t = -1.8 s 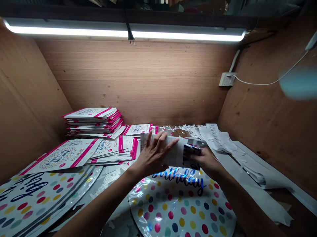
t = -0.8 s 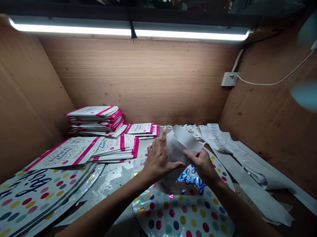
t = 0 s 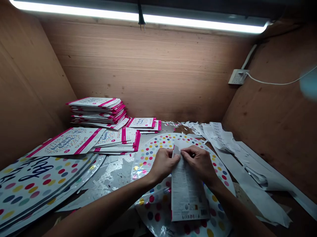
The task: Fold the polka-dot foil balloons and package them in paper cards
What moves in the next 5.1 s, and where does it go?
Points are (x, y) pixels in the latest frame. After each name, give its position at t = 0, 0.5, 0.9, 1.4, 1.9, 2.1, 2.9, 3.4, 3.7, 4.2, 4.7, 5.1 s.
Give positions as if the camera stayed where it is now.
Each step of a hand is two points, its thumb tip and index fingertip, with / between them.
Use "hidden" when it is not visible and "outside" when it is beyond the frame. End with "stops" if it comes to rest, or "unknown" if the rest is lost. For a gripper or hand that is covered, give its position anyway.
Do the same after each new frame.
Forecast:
white and pink paper card sleeve: (188, 184) (191, 185) (187, 182) (176, 174) (169, 188) (170, 191) (167, 186) (162, 167) (145, 126) (143, 123) stops
left hand: (181, 156)/(180, 163) (182, 159)/(173, 165) (182, 157)/(179, 164) (174, 155)/(173, 147) (167, 168)/(176, 150) (168, 170)/(175, 155) (166, 188)/(162, 151) (160, 166)/(170, 158) (151, 123)/(153, 125) (146, 131)/(148, 126) (153, 231)/(158, 196) (149, 185)/(150, 189)
right hand: (184, 152)/(180, 152) (185, 155)/(182, 158) (186, 153)/(185, 155) (194, 146)/(194, 135) (180, 160)/(178, 159) (178, 162)/(178, 162) (180, 168)/(178, 160) (185, 168)/(183, 167) (185, 163)/(183, 165) (177, 218)/(177, 200) (175, 215)/(176, 201) (177, 190)/(172, 186)

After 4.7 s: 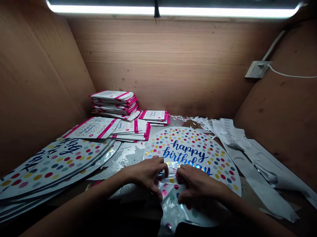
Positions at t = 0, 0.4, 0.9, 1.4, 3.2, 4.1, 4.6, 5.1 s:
polka-dot happy birthday foil balloon: (189, 163) (186, 165) (187, 160) (190, 149) (166, 70) (188, 193) (190, 183) (183, 158)
left hand: (162, 202)/(166, 177) (158, 168)/(159, 171) (156, 156)/(159, 159) (160, 148)/(162, 138) (155, 53)/(154, 68) (162, 212)/(181, 214) (165, 186)/(178, 190) (168, 175)/(161, 180)
right hand: (180, 193)/(182, 183) (183, 173)/(179, 171) (218, 181)/(208, 177) (219, 172)/(211, 156) (215, 173)/(210, 163) (216, 205)/(204, 192) (212, 199)/(201, 194) (195, 159)/(199, 166)

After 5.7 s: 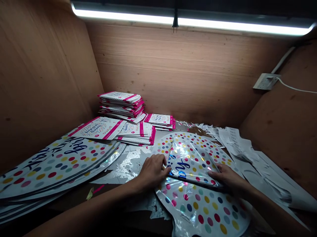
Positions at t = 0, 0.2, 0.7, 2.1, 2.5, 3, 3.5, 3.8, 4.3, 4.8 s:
polka-dot happy birthday foil balloon: (191, 163) (194, 163) (192, 160) (188, 167) (186, 181) (185, 184) (185, 178) (182, 168) stops
left hand: (171, 167)/(167, 165) (186, 179)/(185, 157) (183, 152)/(179, 140) (174, 160)/(180, 148) (166, 192)/(181, 174) (164, 190)/(179, 174) (168, 185)/(176, 186) (166, 170)/(167, 172) (172, 176)/(179, 161) (176, 173)/(170, 154)
right hand: (207, 170)/(204, 169) (210, 172)/(204, 168) (211, 170)/(213, 154) (208, 170)/(198, 165) (202, 191)/(191, 188) (181, 172)/(176, 157) (210, 218)/(195, 177) (201, 174)/(198, 180) (196, 170)/(192, 162) (187, 177)/(181, 161)

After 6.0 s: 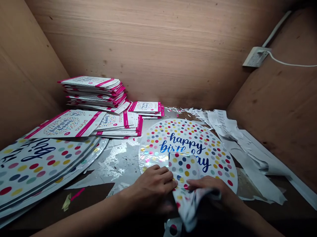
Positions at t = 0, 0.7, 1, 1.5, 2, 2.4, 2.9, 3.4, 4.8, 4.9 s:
polka-dot happy birthday foil balloon: (187, 184) (182, 170) (186, 183) (190, 165) (174, 136) (180, 144) (175, 151) (179, 150) (184, 145) (183, 150)
white and pink paper card sleeve: (67, 124) (67, 124) (67, 124) (67, 124) (67, 124) (67, 124) (67, 124) (60, 126) (158, 140) (159, 147)
left hand: (175, 205)/(174, 189) (177, 212)/(181, 172) (172, 235)/(183, 192) (169, 165)/(167, 178) (159, 137)/(157, 147) (168, 144)/(169, 152) (165, 140)/(169, 145) (67, 136)/(78, 132) (169, 139)/(178, 121) (171, 150)/(178, 127)
right hand: (198, 194)/(187, 184) (191, 168)/(194, 144) (195, 182)/(197, 154) (222, 156)/(203, 139) (208, 133)/(182, 128) (186, 140)/(185, 136) (183, 148)/(178, 142) (186, 153)/(182, 139) (192, 144)/(188, 140) (190, 147)/(186, 144)

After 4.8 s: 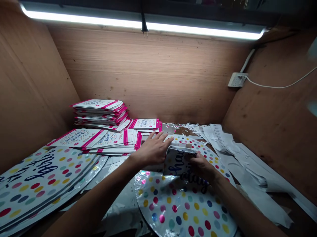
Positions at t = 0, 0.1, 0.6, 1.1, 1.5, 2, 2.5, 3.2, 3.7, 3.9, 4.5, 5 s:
polka-dot happy birthday foil balloon: (179, 161) (178, 166) (186, 154) (196, 145) (196, 149) (193, 150) hidden hidden hidden hidden hidden hidden
white and pink paper card sleeve: (156, 157) (157, 164) (161, 152) (161, 142) (163, 143) (168, 147) (173, 148) (182, 163) (184, 170) (183, 169) (192, 168) (192, 169)
left hand: (166, 156)/(174, 138) (168, 166)/(175, 143) (177, 174)/(182, 145) (169, 153)/(177, 128) (170, 154)/(182, 132) (176, 160)/(188, 137) (182, 157)/(187, 135) (186, 147)/(187, 146) (184, 151)/(179, 158) (183, 152)/(177, 158) (186, 157)/(190, 154) (184, 158)/(190, 154)
right hand: (187, 160)/(183, 156) (184, 163)/(181, 160) (193, 150)/(189, 146) (203, 141)/(201, 136) (202, 144)/(199, 137) (196, 145)/(196, 153) (188, 156)/(187, 159) (196, 146)/(189, 141) (185, 145)/(183, 143) (186, 145)/(183, 143) (190, 148)/(185, 147) (192, 149)/(189, 149)

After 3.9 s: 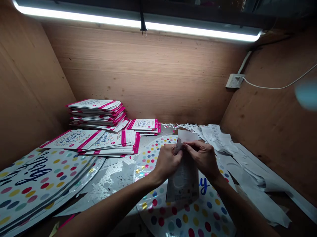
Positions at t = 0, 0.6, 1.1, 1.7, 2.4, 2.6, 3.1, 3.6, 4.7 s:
white and pink paper card sleeve: (183, 170) (192, 170) (192, 170) (192, 169) (181, 167) (178, 179) (175, 189) (166, 197) (181, 174)
left hand: (182, 152)/(177, 159) (185, 158)/(189, 155) (184, 158)/(190, 155) (185, 159)/(191, 157) (175, 157)/(177, 150) (171, 167)/(173, 159) (169, 168)/(172, 152) (173, 179)/(170, 164) (179, 168)/(173, 162)
right hand: (186, 145)/(183, 144) (190, 148)/(185, 147) (191, 149)/(189, 150) (190, 149)/(188, 150) (222, 140)/(222, 137) (189, 149)/(187, 139) (178, 160)/(178, 157) (180, 183)/(174, 165) (201, 172)/(198, 174)

